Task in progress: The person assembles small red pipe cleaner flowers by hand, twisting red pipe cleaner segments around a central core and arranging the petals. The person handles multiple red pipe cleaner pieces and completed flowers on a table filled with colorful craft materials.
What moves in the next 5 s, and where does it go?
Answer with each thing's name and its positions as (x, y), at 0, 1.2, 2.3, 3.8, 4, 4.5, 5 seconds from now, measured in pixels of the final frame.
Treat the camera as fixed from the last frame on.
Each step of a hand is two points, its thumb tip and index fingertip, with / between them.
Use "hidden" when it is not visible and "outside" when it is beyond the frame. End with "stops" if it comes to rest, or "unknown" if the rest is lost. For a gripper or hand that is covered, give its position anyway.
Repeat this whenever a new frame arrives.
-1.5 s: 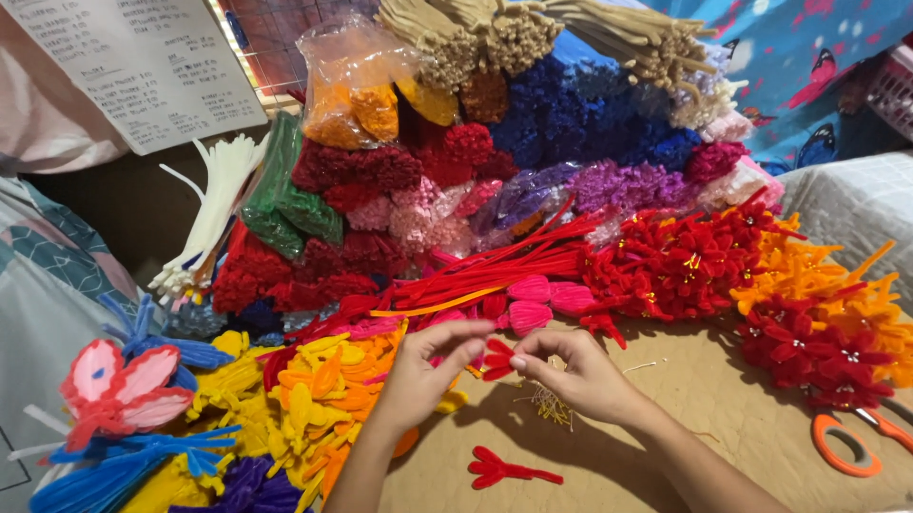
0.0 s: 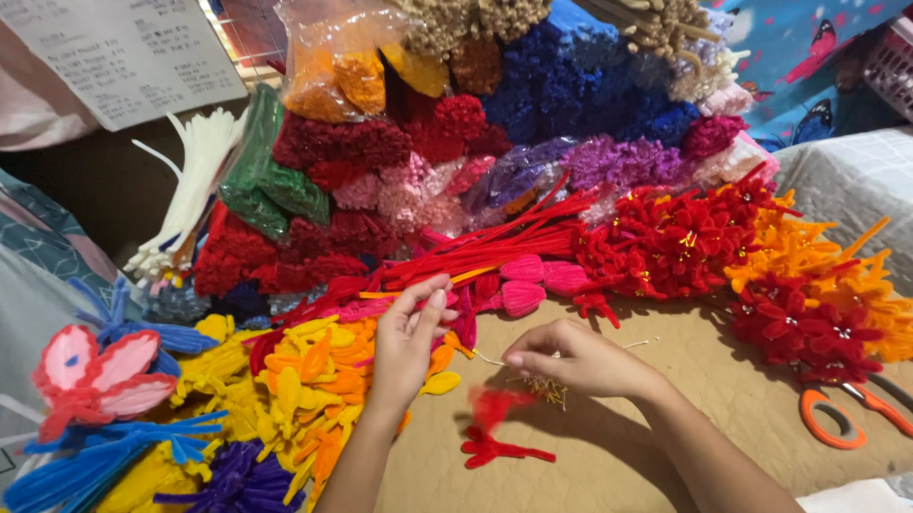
small bunch of thin flower stamens: hidden hidden (521, 329) (470, 318) (475, 321) (487, 312) (510, 333)
left hand: (441, 295)/(445, 278) (481, 323)/(484, 303) (520, 350)/(522, 328) (474, 306)/(477, 305) (476, 308)/(479, 306) (488, 315)/(490, 309) (512, 339)/(504, 320)
right hand: (511, 363)/(506, 369) (547, 337)/(550, 340) (532, 323)/(531, 329) (510, 363)/(514, 364) (519, 360)/(524, 361) (514, 315)/(513, 313) (522, 317)/(522, 317)

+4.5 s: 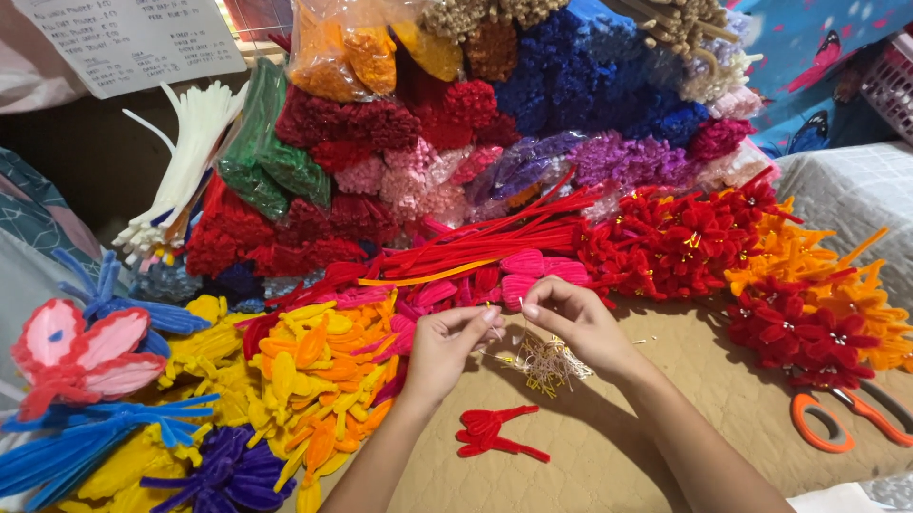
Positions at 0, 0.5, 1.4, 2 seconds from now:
small bunch of thin flower stamens: (495, 309) (517, 331) (519, 345) (514, 339)
left hand: (496, 312)/(498, 306) (520, 337)/(511, 318) (520, 337)/(528, 331) (517, 332)/(524, 334)
right hand: (523, 314)/(522, 311) (531, 316)/(530, 316) (611, 316)/(586, 317) (650, 350)/(638, 353)

